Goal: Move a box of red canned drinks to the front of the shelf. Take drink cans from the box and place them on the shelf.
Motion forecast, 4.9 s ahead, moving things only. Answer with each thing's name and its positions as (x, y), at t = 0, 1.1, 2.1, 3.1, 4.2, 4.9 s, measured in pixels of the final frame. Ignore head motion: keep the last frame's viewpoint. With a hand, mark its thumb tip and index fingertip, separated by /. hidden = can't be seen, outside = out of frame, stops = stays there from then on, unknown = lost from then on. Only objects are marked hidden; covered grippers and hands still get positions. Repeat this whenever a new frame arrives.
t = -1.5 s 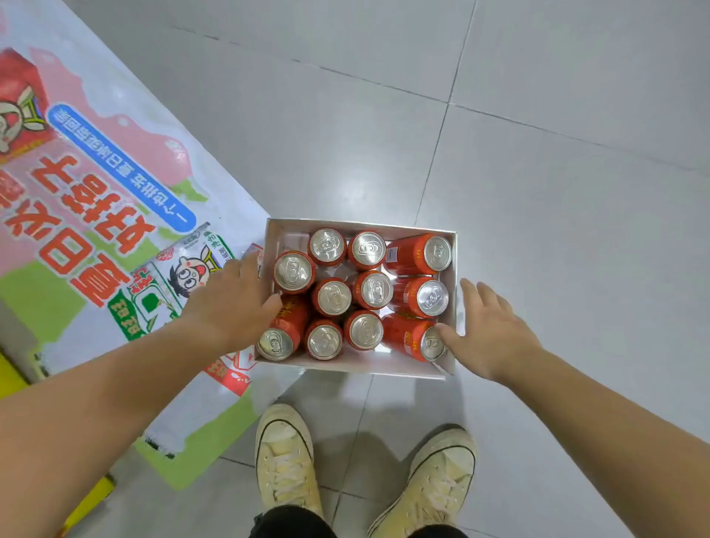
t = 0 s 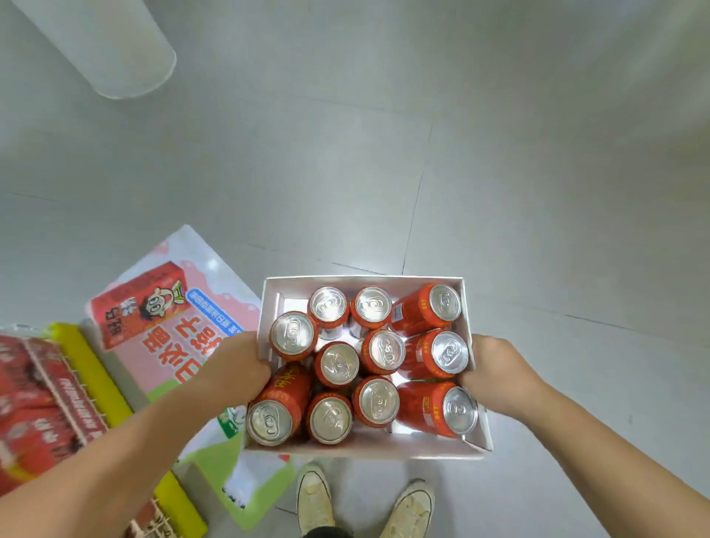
white cardboard box: (366, 366) outside outside outside outside outside
red drink can: (294, 336) outside outside outside outside outside
red drink can: (437, 354) outside outside outside outside outside
red drink can: (278, 408) outside outside outside outside outside
red drink can: (383, 352) outside outside outside outside outside
red drink can: (330, 417) outside outside outside outside outside
red drink can: (376, 400) outside outside outside outside outside
red drink can: (337, 364) outside outside outside outside outside
red drink can: (372, 307) outside outside outside outside outside
left hand: (268, 366)/(269, 369) outside outside outside outside outside
right hand: (466, 373)/(458, 373) outside outside outside outside outside

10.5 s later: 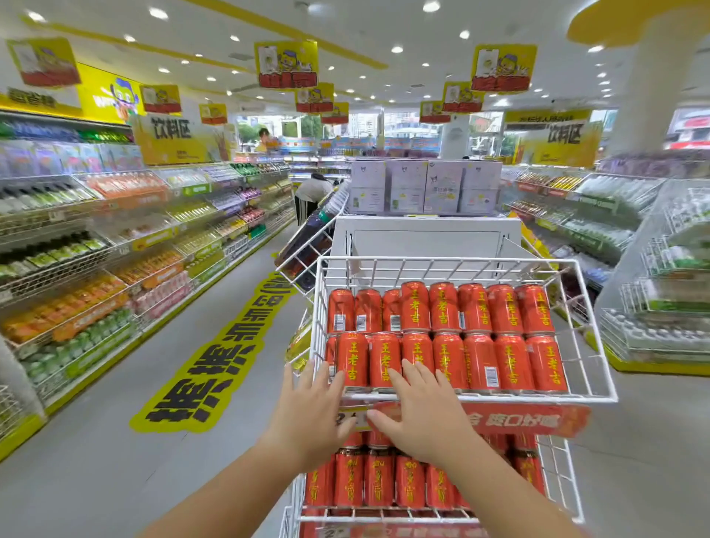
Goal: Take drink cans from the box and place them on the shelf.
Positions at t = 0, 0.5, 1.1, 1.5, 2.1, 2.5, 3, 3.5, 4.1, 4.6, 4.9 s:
red drink can: outside outside outside outside outside outside outside outside outside (276, 507) (294, 414)
red drink can: outside outside outside outside outside outside outside outside outside (350, 536) (371, 438)
left hand: (349, 429)/(324, 403) outside/(286, 528) outside outside outside outside outside outside outside (291, 501)/(274, 483) (311, 415)/(295, 397)
right hand: (369, 407)/(388, 365) outside/(373, 501) outside outside outside outside outside outside outside (324, 503)/(342, 503) (344, 407)/(363, 411)

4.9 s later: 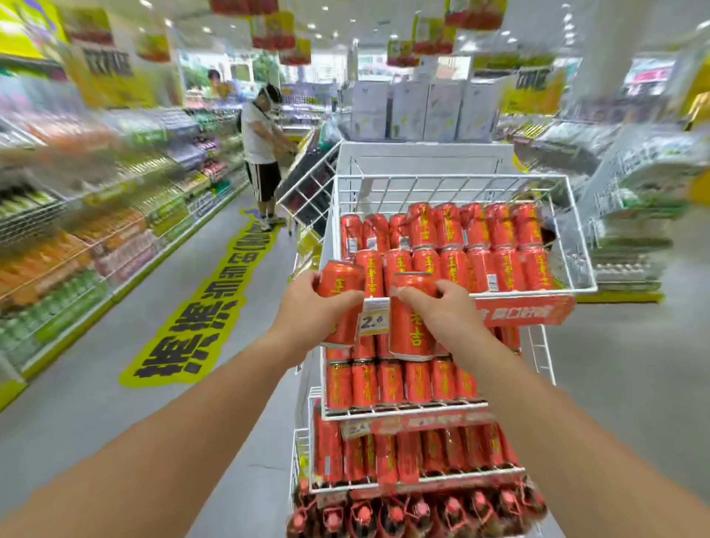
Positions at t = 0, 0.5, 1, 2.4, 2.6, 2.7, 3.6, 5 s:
red drink can: (341, 304) (370, 227) stops
red drink can: (412, 316) (423, 228) (395, 223) stops
left hand: (364, 295)/(344, 286) (396, 210)/(378, 217) (378, 212)/(359, 205) (380, 231)/(355, 206) (382, 238)/(363, 206) (387, 243)/(371, 209) (367, 423)/(340, 370) outside
right hand: (393, 286)/(405, 294) (412, 203)/(429, 204) (386, 201)/(398, 211) (394, 218)/(401, 208) (397, 234)/(403, 214) (400, 241)/(405, 215) (387, 418)/(396, 378) outside

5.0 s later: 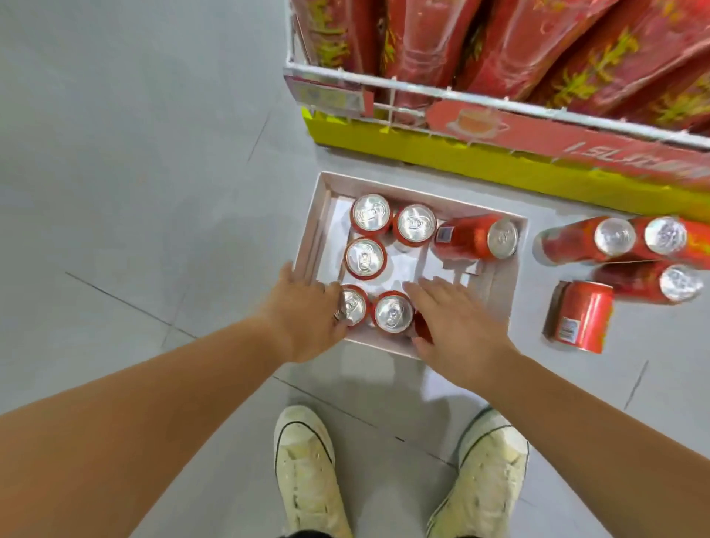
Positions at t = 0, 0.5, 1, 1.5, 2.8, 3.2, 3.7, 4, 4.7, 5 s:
red drink can: (351, 306) (355, 302) (339, 292) hidden hidden hidden hidden hidden hidden hidden
red drink can: (393, 312) (391, 312) (425, 297) hidden hidden hidden hidden hidden hidden hidden
left hand: (347, 317)/(330, 289) (363, 323)/(345, 290) (363, 321)/(340, 270) unknown
right hand: (411, 332)/(406, 276) (381, 329)/(385, 291) (424, 325)/(429, 257) unknown

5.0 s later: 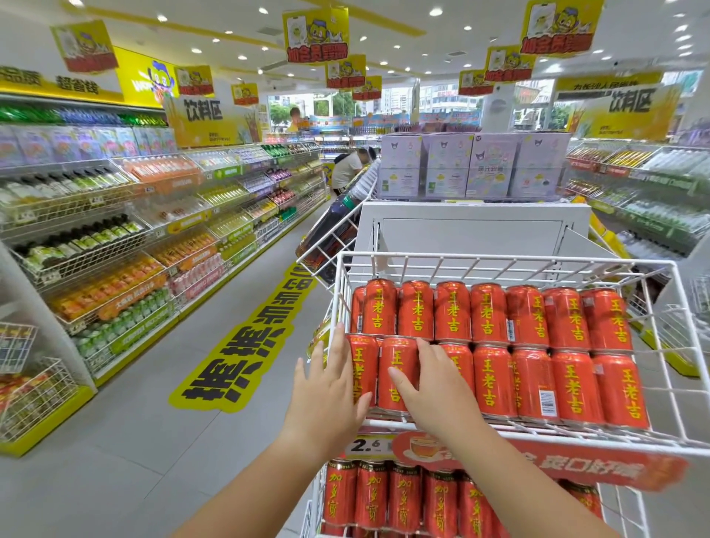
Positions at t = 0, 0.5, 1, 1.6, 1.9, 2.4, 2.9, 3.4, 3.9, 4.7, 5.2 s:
left hand: (370, 392)/(344, 342) (362, 451)/(339, 384) outside/(293, 522) outside outside outside outside outside outside outside outside
right hand: (392, 363)/(419, 332) (399, 414)/(420, 372) outside/(400, 471) outside outside outside outside outside outside outside outside

